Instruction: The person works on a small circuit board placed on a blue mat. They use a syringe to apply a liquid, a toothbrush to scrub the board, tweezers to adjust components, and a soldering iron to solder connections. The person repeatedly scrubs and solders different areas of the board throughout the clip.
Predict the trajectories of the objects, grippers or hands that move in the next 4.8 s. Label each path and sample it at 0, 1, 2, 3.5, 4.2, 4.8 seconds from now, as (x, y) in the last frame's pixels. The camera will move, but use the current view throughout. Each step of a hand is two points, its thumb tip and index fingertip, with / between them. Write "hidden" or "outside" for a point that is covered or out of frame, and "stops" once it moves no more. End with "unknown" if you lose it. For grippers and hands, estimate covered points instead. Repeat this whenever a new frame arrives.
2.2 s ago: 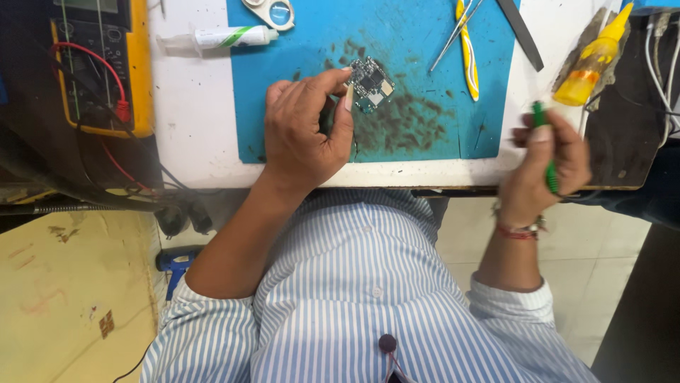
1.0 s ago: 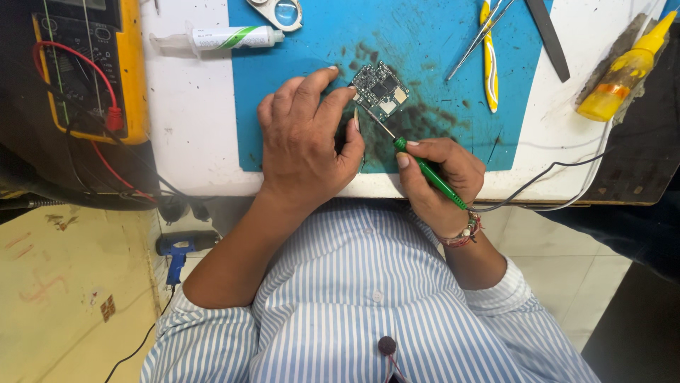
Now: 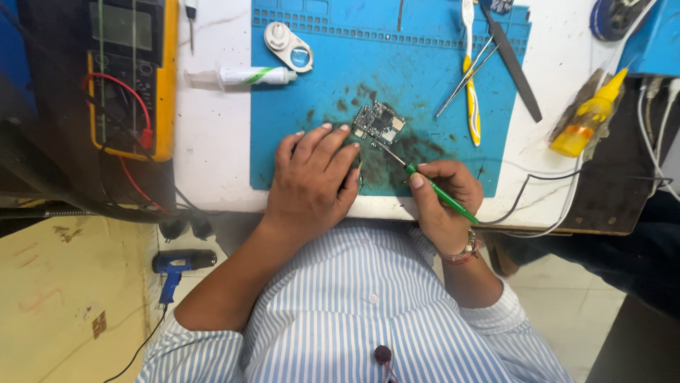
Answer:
green-handled soldering iron: (425, 182) (418, 175) (416, 181) (413, 178) (410, 167) (385, 162)
small square circuit board: (379, 124) (382, 122) (380, 127) (379, 127) (378, 118) (351, 117)
left hand: (354, 172)/(352, 145) (360, 171)/(357, 138) (360, 172)/(356, 141) (359, 171)/(356, 139) (356, 164)/(353, 130) (336, 160)/(328, 129)
right hand: (417, 177)/(422, 169) (407, 173)/(411, 165) (405, 178)/(410, 172) (404, 175)/(408, 169) (396, 164)/(400, 156) (374, 157)/(376, 150)

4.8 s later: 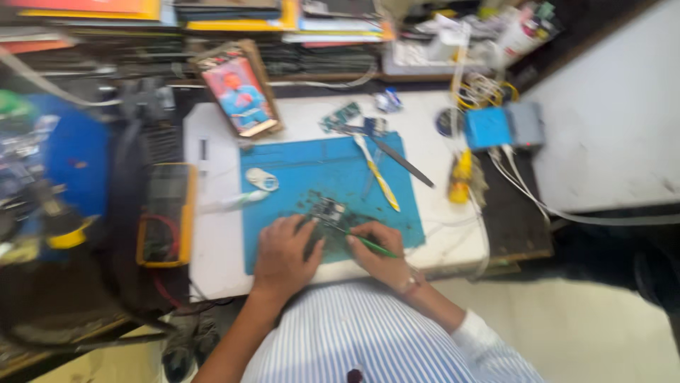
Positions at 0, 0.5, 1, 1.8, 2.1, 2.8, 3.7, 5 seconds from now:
green-handled soldering iron: (363, 242) (433, 219) (404, 243) stops
small square circuit board: (330, 211) (400, 190) (371, 208) stops
left hand: (324, 243)/(315, 221) (391, 222)/(383, 199) (360, 241)/(354, 217) stops
right hand: (355, 239)/(356, 233) (422, 219)/(423, 214) (393, 239)/(394, 234) stops

